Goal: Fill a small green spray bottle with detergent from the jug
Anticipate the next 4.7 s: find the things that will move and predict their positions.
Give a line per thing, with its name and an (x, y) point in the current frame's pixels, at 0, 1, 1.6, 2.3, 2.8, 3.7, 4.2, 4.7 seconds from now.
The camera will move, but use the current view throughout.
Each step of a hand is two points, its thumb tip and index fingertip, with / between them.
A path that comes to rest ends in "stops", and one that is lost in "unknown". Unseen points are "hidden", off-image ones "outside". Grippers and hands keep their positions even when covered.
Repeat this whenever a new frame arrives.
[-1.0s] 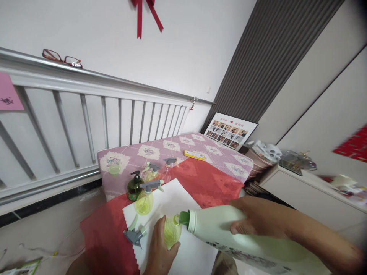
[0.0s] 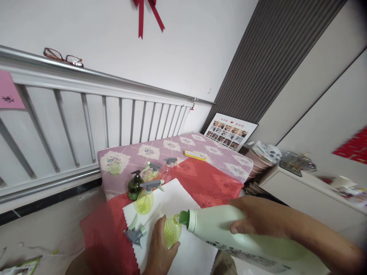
pale green detergent jug: (240, 238) hidden (192, 192) stops
grey trigger spray head with tube: (135, 235) (135, 235) (135, 235) (135, 235) (137, 234) hidden hidden (219, 204)
left hand: (172, 243)/(162, 217) (170, 241)/(161, 218) (169, 240)/(159, 217) (170, 244)/(156, 214) (135, 243)/(140, 225) unknown

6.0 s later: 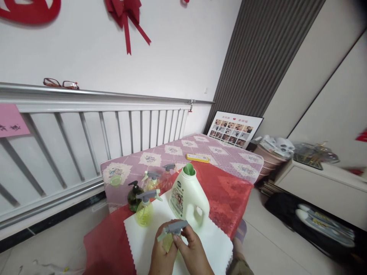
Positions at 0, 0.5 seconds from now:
left hand: (175, 234)/(173, 221) (173, 237)/(169, 227)

